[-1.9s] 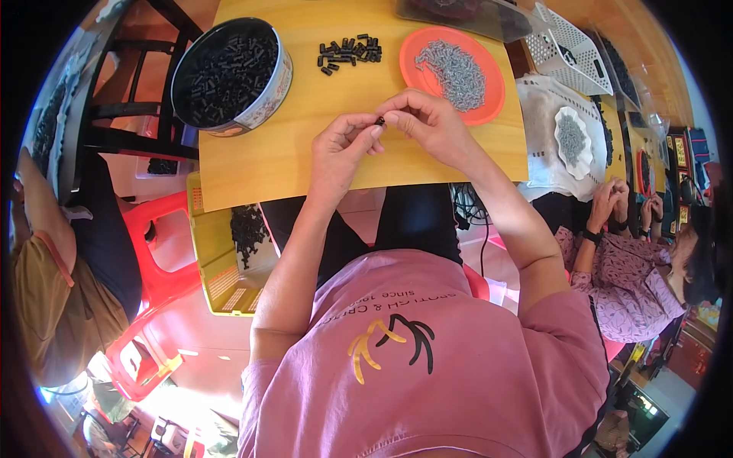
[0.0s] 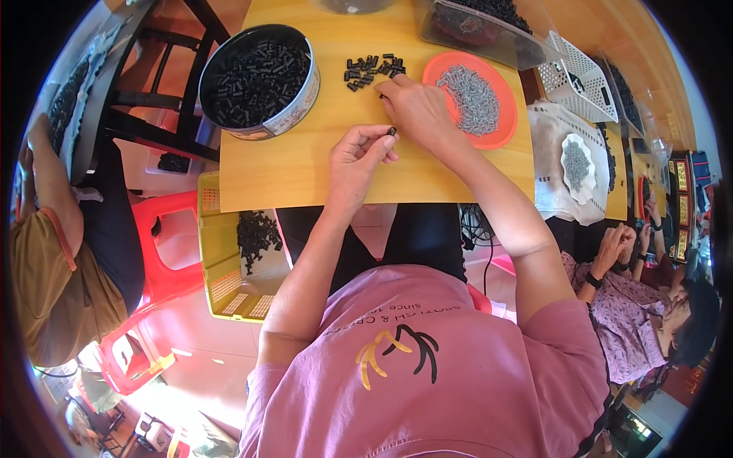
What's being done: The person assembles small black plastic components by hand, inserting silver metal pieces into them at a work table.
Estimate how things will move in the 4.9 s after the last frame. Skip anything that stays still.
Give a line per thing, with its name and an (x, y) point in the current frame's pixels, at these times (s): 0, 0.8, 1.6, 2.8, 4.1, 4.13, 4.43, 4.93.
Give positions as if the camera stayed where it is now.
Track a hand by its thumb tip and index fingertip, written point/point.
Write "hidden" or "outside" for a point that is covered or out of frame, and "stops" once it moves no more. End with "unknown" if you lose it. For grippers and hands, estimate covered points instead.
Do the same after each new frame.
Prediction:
small black plastic housing: (392, 132) (427, 159) (404, 124) (417, 151) (438, 184) (438, 185) (403, 186) hidden
small black plastic insert: hidden hidden (428, 119) (423, 148) (445, 183) (445, 185) hidden hidden
small black plastic insert: (383, 96) (404, 103) stops
left hand: (390, 138)/(390, 129) (420, 161)/(423, 153) (401, 132)/(399, 122) (415, 157)/(417, 150) (429, 190)/(439, 174) (428, 191)/(439, 175) (405, 198)/(412, 182) (239, 252)/(223, 242)
right hand: (389, 99)/(386, 90) (435, 101)/(431, 90) (433, 123)/(428, 111) (430, 149)/(428, 150) (456, 177)/(437, 185) (455, 178)/(435, 185) (424, 172)/(410, 189) (417, 75)/(415, 68)

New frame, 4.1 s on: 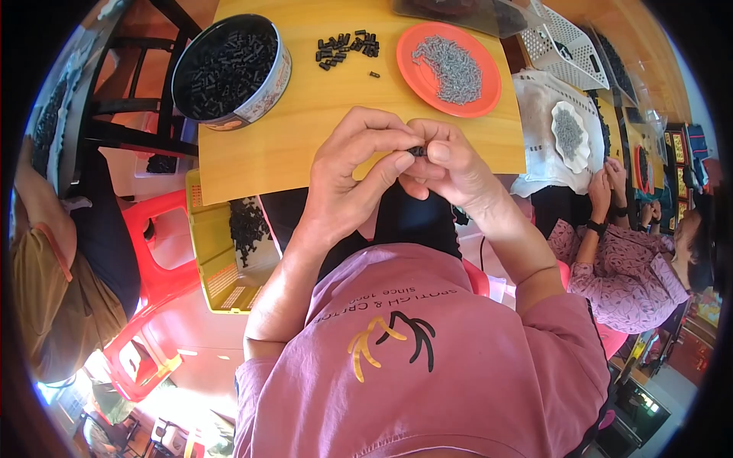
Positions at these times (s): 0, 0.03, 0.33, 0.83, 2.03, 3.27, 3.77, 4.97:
small black plastic housing: (415, 151) (415, 153) (378, 157) hidden hidden hidden hidden hidden
left hand: (405, 158)/(414, 140) (405, 159)/(414, 142) (381, 170)/(387, 151) (229, 244)/(212, 236) (379, 124)/(378, 109) unknown
right hand: (433, 142)/(414, 154) (431, 143)/(412, 153) (397, 140)/(385, 159) (392, 48)/(390, 42) (392, 113)/(381, 113) (403, 59)/(399, 55) (379, 61)/(375, 51) (450, 73)/(451, 69)

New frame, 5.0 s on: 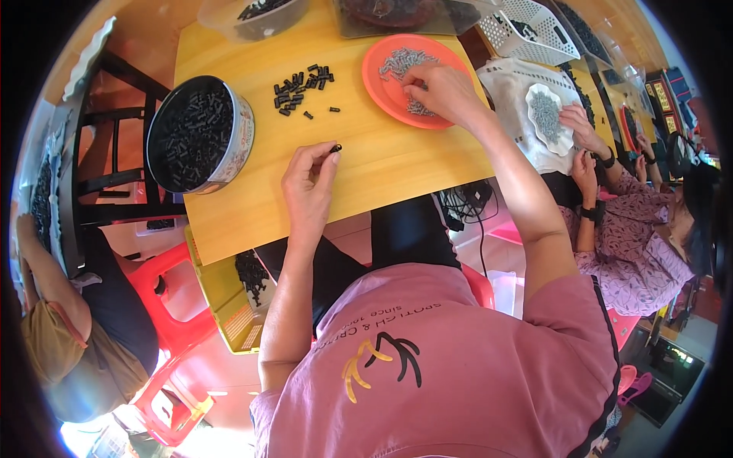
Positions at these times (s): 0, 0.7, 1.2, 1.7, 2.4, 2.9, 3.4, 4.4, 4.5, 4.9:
small black plastic housing: (336, 148) (334, 146) (341, 147) (325, 146) (315, 147) (319, 152) (326, 156) (332, 172) (334, 167) (342, 191)
small black plastic insert: (308, 114) (308, 114) (308, 114) (308, 114) (316, 130) (322, 144) (332, 148) (338, 166) (341, 159) (347, 187)
left hand: (335, 156)/(333, 146) (333, 154)/(331, 144) (340, 153)/(339, 144) (326, 156)/(325, 147) (316, 155)/(313, 146) (322, 161)/(319, 151) (328, 164)/(324, 156) (334, 182)/(337, 168) (337, 179)/(339, 167) (336, 197)/(344, 182)
right hand: (412, 87)/(411, 82) (394, 84)/(396, 77) (345, 141)/(336, 135) (342, 145)/(333, 132) (303, 120)/(298, 117) (326, 142)/(319, 138) (338, 148)/(332, 143) (346, 169)/(345, 165) (346, 163)/(344, 160) (358, 183)/(351, 178)

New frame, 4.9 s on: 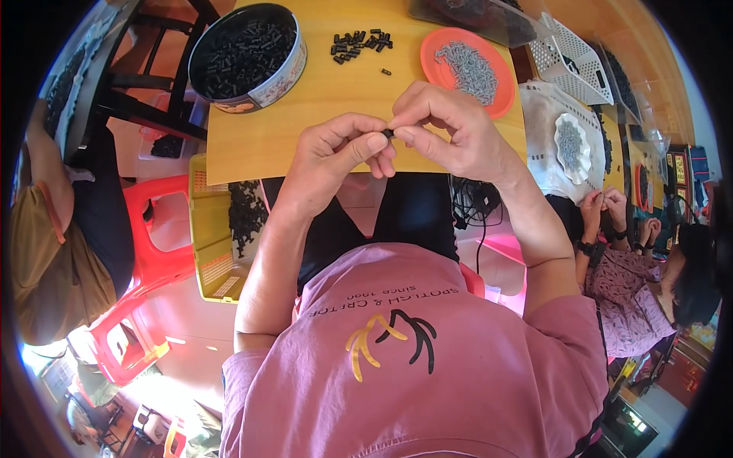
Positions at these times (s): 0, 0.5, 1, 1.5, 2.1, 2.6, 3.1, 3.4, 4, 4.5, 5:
small black plastic housing: (387, 134) (384, 122) (402, 140) (331, 162) hidden hidden hidden hidden hidden hidden hidden
small black plastic insert: (392, 133) (399, 119) (411, 139) (339, 160) hidden hidden hidden hidden hidden hidden hidden
small black plastic housing: hidden hidden hidden hidden (342, 62) (339, 93) (369, 87) (362, 108) (377, 117) stops
left hand: (381, 136)/(389, 128) (382, 134)/(382, 122) (396, 152)/(399, 133) (325, 174)/(322, 157) (250, 231)/(231, 216) (322, 128)/(319, 111) (358, 107)/(357, 89) (362, 115)/(362, 106) (377, 124)/(376, 115) stops
right hand: (407, 129)/(402, 122) (408, 123)/(392, 101) (419, 123)/(384, 138) (354, 146)/(338, 152) (351, 68)/(342, 55) (350, 100)/(342, 89) (376, 100)/(373, 84) (388, 116)/(385, 106) (460, 79)/(461, 75) (462, 71)/(460, 64) (447, 71)/(446, 67)

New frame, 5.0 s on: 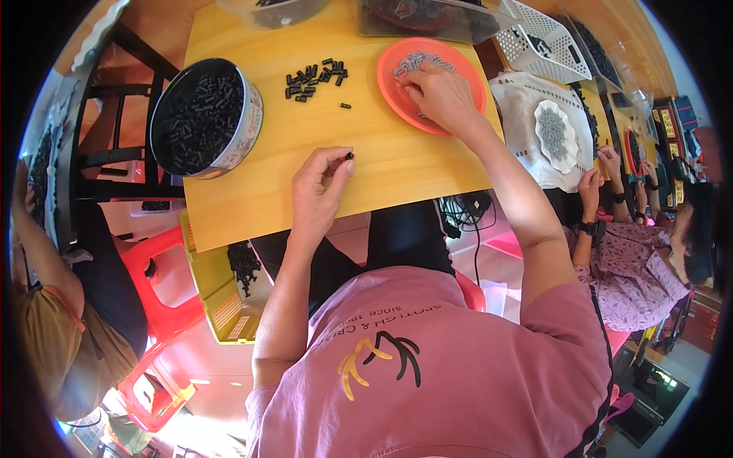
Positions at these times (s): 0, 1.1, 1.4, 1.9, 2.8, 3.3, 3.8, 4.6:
small black plastic insert: (346, 105) (346, 105) (346, 105) (344, 104) (336, 151) (340, 157) (340, 161) (359, 178)
small black plastic housing: (349, 156) (354, 151) (357, 159) (334, 156) (335, 153) (340, 157) (339, 162) (357, 178)
left hand: (349, 164)/(347, 153) (355, 162)/(355, 149) (358, 168)/(359, 156) (334, 165)/(335, 153) (337, 163)/(334, 148) (341, 170)/(342, 156) (338, 172)/(341, 161) (350, 187)/(356, 172)
right hand: (408, 87)/(406, 82) (370, 150)/(374, 148) (363, 159)/(369, 156) (350, 101)/(349, 92) (346, 146)/(334, 137) (353, 157)/(339, 147) (354, 163)/(339, 153) (370, 162)/(355, 186)

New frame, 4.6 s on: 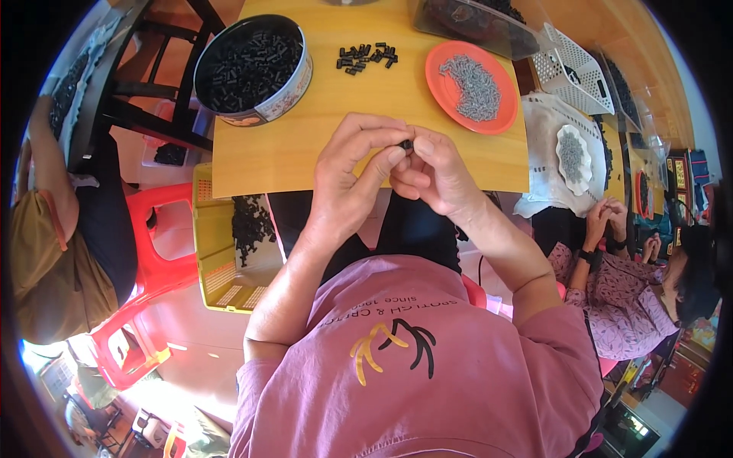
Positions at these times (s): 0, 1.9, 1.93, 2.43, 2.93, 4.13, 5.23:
small black plastic housing: hidden (370, 119) (374, 118) (390, 126) (392, 130) (386, 124) (378, 119)
left hand: (396, 152)/(405, 138) (367, 134)/(365, 116) (368, 134)/(366, 117) (386, 133)/(387, 126) (387, 136)/(388, 128) (382, 130)/(385, 121) (374, 126)/(375, 117)
right hand: (420, 133)/(400, 153) (384, 127)/(376, 113) (386, 128)/(378, 114) (449, 102)/(449, 96) (465, 91)/(462, 85) (445, 82)/(438, 74) (391, 110)/(385, 96)

